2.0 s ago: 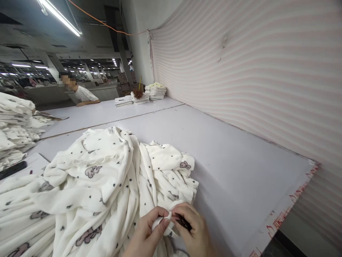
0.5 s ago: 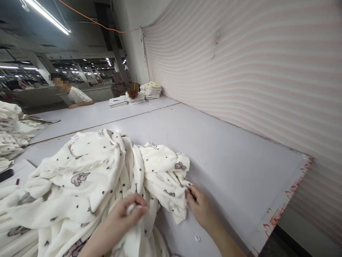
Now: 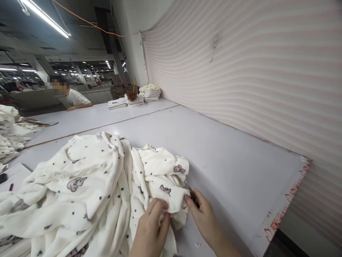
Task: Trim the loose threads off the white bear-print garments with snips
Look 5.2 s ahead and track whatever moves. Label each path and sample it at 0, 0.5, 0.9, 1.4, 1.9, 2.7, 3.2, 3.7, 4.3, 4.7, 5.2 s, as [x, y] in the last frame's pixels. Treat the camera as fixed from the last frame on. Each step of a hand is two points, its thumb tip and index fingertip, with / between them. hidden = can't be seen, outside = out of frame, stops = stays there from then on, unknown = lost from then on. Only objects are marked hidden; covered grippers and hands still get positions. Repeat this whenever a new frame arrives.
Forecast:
black thread snips: [188, 206] [184, 217] [187, 217] [184, 216] [171, 215] [176, 210] [182, 203] [198, 177] [192, 195] [181, 198] [174, 201]
bunch of white bear-print garments: [154, 189] [154, 191] [154, 190] [153, 190] [150, 186] [149, 186] [147, 189] [146, 182] [155, 180] [153, 181] [150, 183]
left hand: [166, 210]/[170, 212] [165, 213]/[169, 216] [165, 212]/[168, 216] [162, 212]/[165, 213] [161, 211]/[167, 213] [161, 207]/[163, 210] [121, 178]/[120, 173] unknown

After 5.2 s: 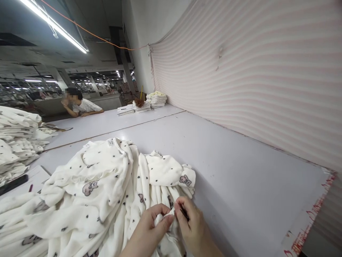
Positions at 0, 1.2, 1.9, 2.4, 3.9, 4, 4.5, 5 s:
black thread snips: [184, 212] [196, 177] [198, 180] [182, 206] [192, 212] [198, 217] [174, 204] [180, 202]
bunch of white bear-print garments: [159, 191] [156, 185] [163, 184] [160, 185] [160, 187] [160, 187] [156, 186] [155, 186]
left hand: [174, 212]/[171, 220] [137, 186]/[130, 193] [167, 203]/[170, 184] [164, 205]/[165, 206] [167, 214]/[173, 208] [169, 209]/[172, 207] [158, 200]/[161, 198] [162, 202]/[166, 198]
right hand: [178, 207]/[176, 211] [191, 175]/[189, 176] [188, 174]/[183, 177] [178, 206]/[174, 207] [184, 212]/[179, 208] [182, 212]/[180, 207] [166, 202]/[161, 198] [171, 195]/[170, 202]

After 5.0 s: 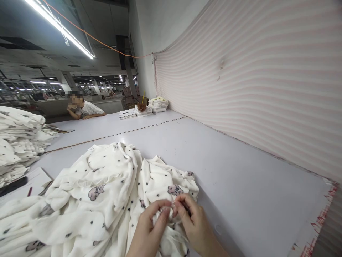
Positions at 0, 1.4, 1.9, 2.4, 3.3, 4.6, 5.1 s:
black thread snips: [186, 209] [158, 222] [207, 207] [200, 192] [209, 227] [208, 211] [207, 218]
bunch of white bear-print garments: [161, 193] [137, 193] [158, 190] [175, 195] [181, 195] [180, 191] [180, 192]
right hand: [178, 202]/[176, 209] [161, 222]/[154, 204] [208, 203]/[200, 200] [202, 195]/[192, 186] [211, 231]/[204, 218] [202, 211]/[199, 205] [201, 215]/[197, 212]

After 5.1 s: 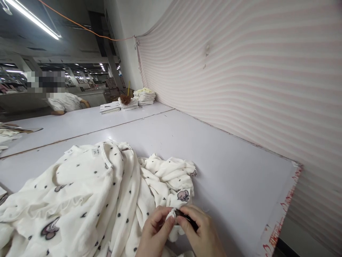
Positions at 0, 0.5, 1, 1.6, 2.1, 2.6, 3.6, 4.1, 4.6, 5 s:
black thread snips: [186, 218] [188, 225] [191, 226] [191, 228] [191, 186] [197, 213] [192, 218] [191, 209] [185, 207] [186, 212]
bunch of white bear-print garments: [158, 193] [159, 196] [161, 196] [160, 195] [160, 192] [163, 193] [164, 192] stops
left hand: [174, 215]/[176, 212] [168, 224]/[176, 229] [168, 223]/[174, 234] [171, 223]/[176, 233] [163, 232]/[163, 225] unknown
right hand: [180, 216]/[176, 213] [182, 225]/[181, 226] [189, 227]/[182, 220] [188, 230]/[181, 224] [191, 187]/[188, 182] [192, 214]/[189, 218] [187, 218]/[179, 214] [183, 206]/[180, 203] [179, 203]/[178, 208] [179, 208]/[175, 211]

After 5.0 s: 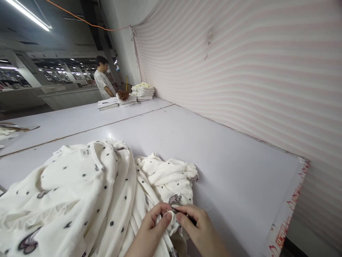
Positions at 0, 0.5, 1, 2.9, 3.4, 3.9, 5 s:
black thread snips: [186, 216] [181, 214] [183, 216] [187, 197] [187, 211] [198, 214] [175, 212]
bunch of white bear-print garments: [160, 192] [160, 191] [161, 191] [161, 184] [158, 188] stops
left hand: [172, 211]/[172, 213] [170, 206]/[168, 213] [176, 213]/[175, 217] [164, 207]/[159, 217] [165, 203]/[163, 206] [168, 213]/[173, 214] [167, 202]/[167, 210]
right hand: [178, 212]/[174, 216] [174, 213]/[174, 214] [180, 214]/[176, 215] [181, 195]/[179, 195] [176, 207]/[176, 198] [186, 216]/[185, 212] [173, 210]/[170, 208]

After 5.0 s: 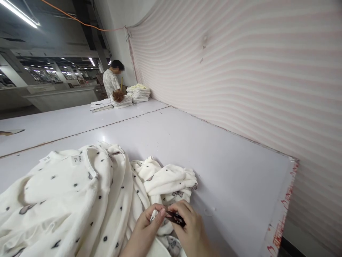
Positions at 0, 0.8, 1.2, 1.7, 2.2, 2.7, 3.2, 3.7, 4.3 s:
black thread snips: [175, 218] [180, 218] [182, 220] [192, 192] [193, 183] [183, 198] [179, 202] [177, 215] [178, 213]
bunch of white bear-print garments: [156, 195] [157, 196] [157, 195] [155, 194] [160, 189] [157, 193] stops
left hand: [167, 209]/[167, 216] [170, 211]/[169, 214] [170, 212]/[169, 217] [168, 220]/[173, 224] [172, 206]/[171, 201] [170, 215]/[163, 217] [165, 208]/[166, 214] [169, 212]/[171, 207] [167, 209]/[169, 207]
right hand: [173, 216]/[170, 215] [176, 218]/[171, 213] [174, 218]/[171, 219] [190, 191]/[189, 193] [186, 181]/[185, 189] [177, 202]/[174, 206] [180, 203]/[176, 201] [177, 212]/[168, 211] [174, 213]/[169, 209]

